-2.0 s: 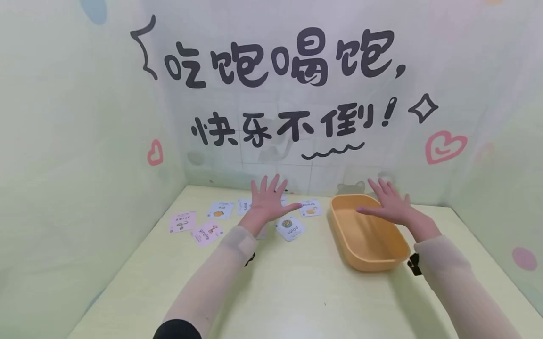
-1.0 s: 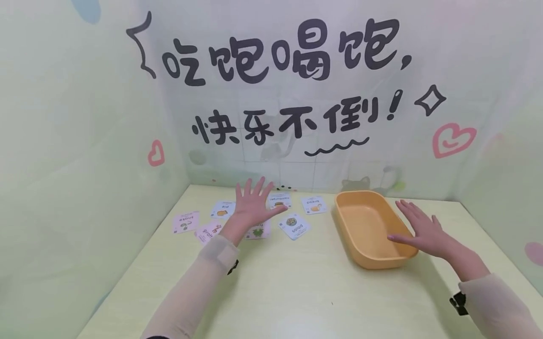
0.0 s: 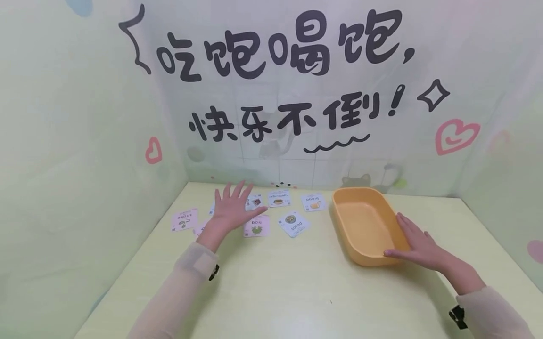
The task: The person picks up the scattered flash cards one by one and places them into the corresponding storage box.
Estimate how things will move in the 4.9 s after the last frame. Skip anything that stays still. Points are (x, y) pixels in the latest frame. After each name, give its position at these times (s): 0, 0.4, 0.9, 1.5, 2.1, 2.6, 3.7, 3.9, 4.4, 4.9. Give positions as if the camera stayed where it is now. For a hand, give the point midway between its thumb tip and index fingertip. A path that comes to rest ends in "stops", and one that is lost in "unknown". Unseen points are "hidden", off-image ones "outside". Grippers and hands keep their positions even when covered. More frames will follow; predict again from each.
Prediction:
pink snake/zebra flash card: (184, 220) (184, 220) (186, 220) (187, 220) (186, 222) (187, 224) (192, 209) (196, 207) (210, 200) (227, 197)
left hand: (251, 195) (231, 199) (210, 213) (175, 225) (171, 229) (173, 227) (175, 204) (179, 201) (192, 195) (208, 191)

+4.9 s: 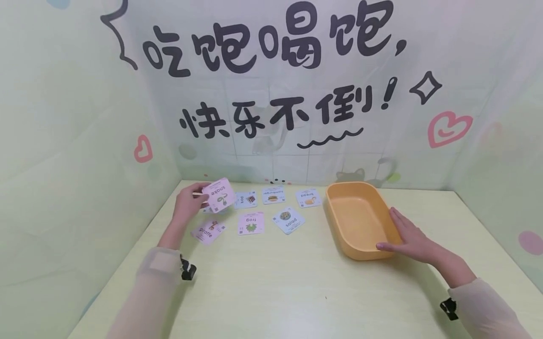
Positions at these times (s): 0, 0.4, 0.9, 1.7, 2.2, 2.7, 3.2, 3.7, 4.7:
pink snake/zebra flash card: (220, 195) (235, 191) (257, 187) (291, 187) (318, 193) (355, 211) (356, 230) (361, 236) (361, 236)
left hand: (201, 189) (216, 184) (239, 179) (274, 180) (302, 186) (338, 205) (340, 227) (322, 215) (252, 211)

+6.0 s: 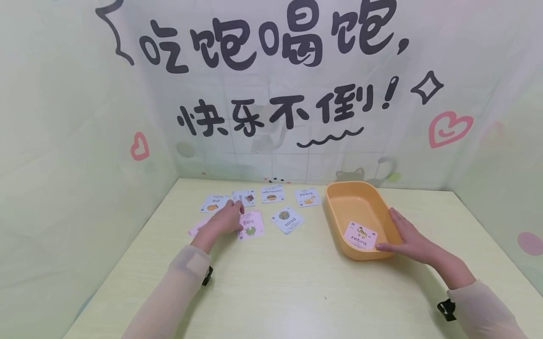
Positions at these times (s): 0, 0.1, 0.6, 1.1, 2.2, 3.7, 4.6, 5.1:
pink frog flash card: (250, 225) (251, 226) (253, 223) (259, 220) (286, 205) (350, 215) (353, 228) (359, 236)
left hand: (237, 220) (237, 219) (238, 215) (242, 210) (268, 197) (331, 206) (337, 213) (322, 210)

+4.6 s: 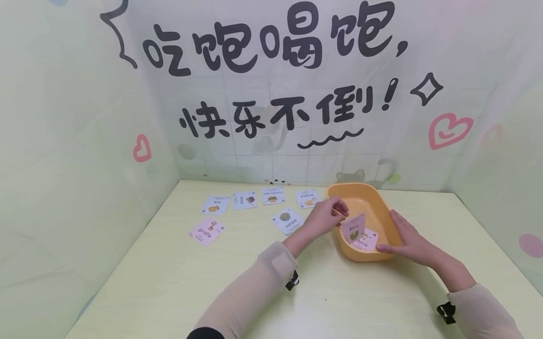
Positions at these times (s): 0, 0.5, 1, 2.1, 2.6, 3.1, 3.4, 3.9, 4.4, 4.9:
blue salad flash card: (288, 221) (288, 221) (288, 221) (290, 219) (290, 219) (292, 216) (295, 212) (305, 203) (321, 200) (342, 213)
left hand: (338, 214) (323, 211) (298, 203) (274, 222) (273, 217) (274, 211) (277, 207) (284, 200) (300, 198) (321, 209)

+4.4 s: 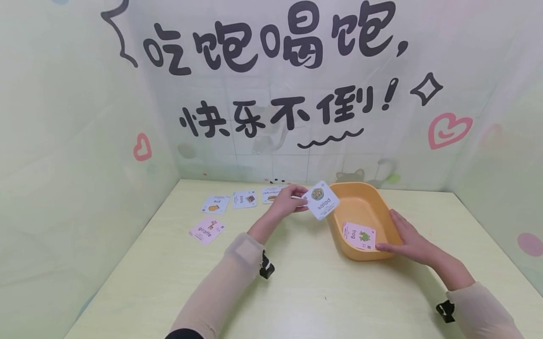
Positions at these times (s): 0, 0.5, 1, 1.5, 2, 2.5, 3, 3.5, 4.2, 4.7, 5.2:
blue salad flash card: (321, 200) (342, 213) (348, 225) (348, 230) (358, 236) stops
left hand: (300, 198) (321, 208) (330, 215) (324, 215) (310, 212) (284, 207) (256, 204) (226, 205) (200, 226) (201, 230) (200, 225)

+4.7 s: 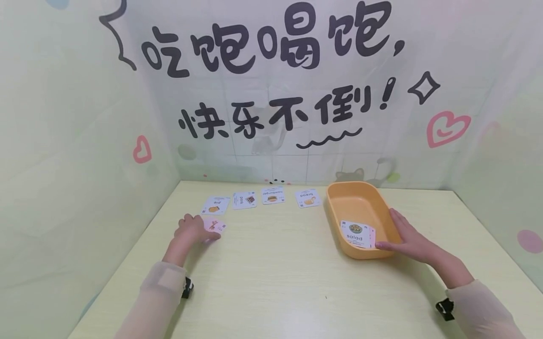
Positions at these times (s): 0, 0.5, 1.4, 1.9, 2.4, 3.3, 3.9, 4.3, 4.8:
pink giraffe flash card: (212, 227) (215, 227) (227, 225) (242, 221) (260, 216) (301, 209) (332, 214) (348, 224) (358, 235)
left hand: (201, 231) (200, 226) (209, 218) (223, 213) (241, 208) (281, 200) (312, 207) (329, 212) (316, 209)

